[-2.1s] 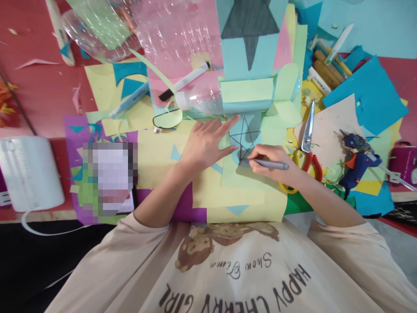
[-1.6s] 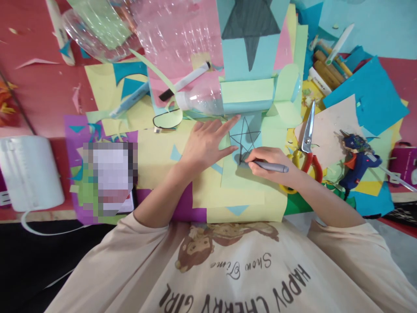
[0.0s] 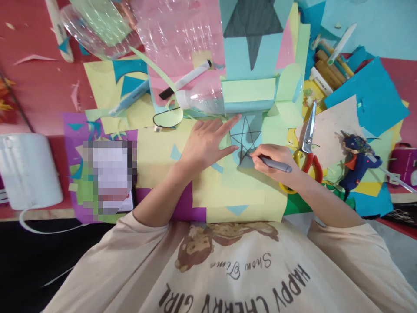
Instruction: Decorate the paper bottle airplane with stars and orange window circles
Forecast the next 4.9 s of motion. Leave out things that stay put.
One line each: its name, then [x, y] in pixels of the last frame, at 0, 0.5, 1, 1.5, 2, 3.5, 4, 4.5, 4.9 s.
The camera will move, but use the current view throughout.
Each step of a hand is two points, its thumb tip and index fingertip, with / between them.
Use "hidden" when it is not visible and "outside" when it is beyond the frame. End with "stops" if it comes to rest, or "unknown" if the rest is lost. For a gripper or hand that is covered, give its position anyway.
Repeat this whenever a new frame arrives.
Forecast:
gray marker pen: [270, 163] [272, 159] [272, 156] [271, 158] [271, 157] [271, 138] [265, 138] stops
right hand: [254, 158]/[256, 164] [254, 156]/[257, 162] [252, 155]/[253, 154] [251, 158]/[255, 161] [252, 156]/[255, 159] [243, 140]/[256, 147] [245, 143]/[259, 147] stops

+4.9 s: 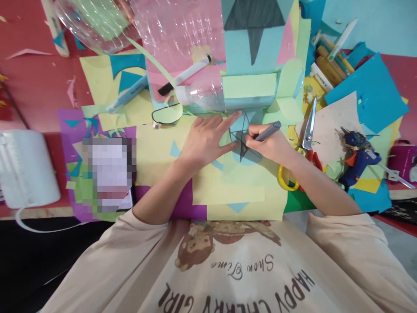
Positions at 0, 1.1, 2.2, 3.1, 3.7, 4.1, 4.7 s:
right hand: [247, 140]/[259, 143] [245, 139]/[260, 144] [244, 142]/[259, 146] [241, 137]/[256, 146] [248, 129]/[256, 133] [245, 136]/[256, 140] [250, 136]/[248, 130]

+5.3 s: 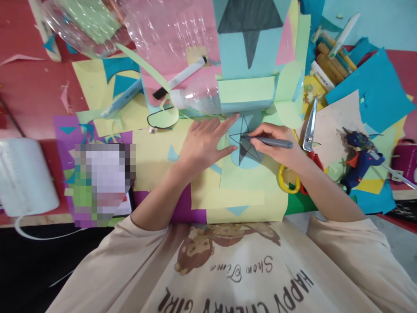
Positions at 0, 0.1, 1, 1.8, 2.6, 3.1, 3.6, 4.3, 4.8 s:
right hand: [250, 142]/[251, 142] [250, 143]/[252, 143] [251, 144]/[253, 145] [250, 146]/[253, 147] [252, 143]/[254, 145] [253, 138]/[256, 139] [253, 144]/[258, 148] [254, 146]/[259, 151] [255, 136]/[258, 140]

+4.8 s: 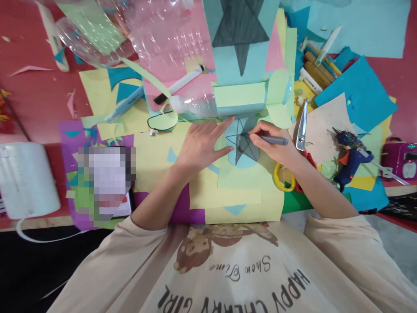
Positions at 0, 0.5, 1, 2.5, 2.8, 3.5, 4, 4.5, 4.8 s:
right hand: [250, 137]/[253, 141] [250, 146]/[257, 151] [250, 140]/[254, 143] [252, 135]/[256, 140] [251, 142]/[257, 148] [253, 137]/[258, 142] [252, 140]/[258, 146] [256, 136]/[256, 143] [245, 144]/[256, 151]

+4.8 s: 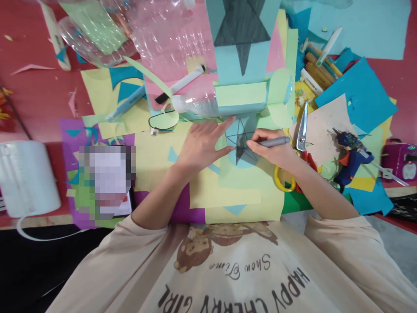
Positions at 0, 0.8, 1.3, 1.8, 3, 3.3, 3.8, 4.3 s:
right hand: [246, 143]/[256, 150] [251, 150]/[252, 150] [251, 149]/[253, 149] [251, 151]/[253, 152] [251, 144]/[255, 145] [252, 142]/[254, 142] [254, 140]/[266, 147] [254, 141]/[266, 147]

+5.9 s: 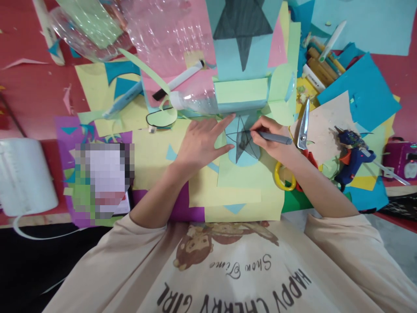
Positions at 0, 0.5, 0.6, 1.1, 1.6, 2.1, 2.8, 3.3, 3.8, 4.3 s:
right hand: [252, 135]/[254, 136] [252, 136]/[255, 139] [251, 134]/[253, 137] [252, 128]/[255, 144] [249, 133]/[255, 140] [248, 130]/[259, 140] [249, 132]/[259, 139] [250, 133]/[262, 140] [248, 141]/[263, 146] [249, 140]/[261, 147]

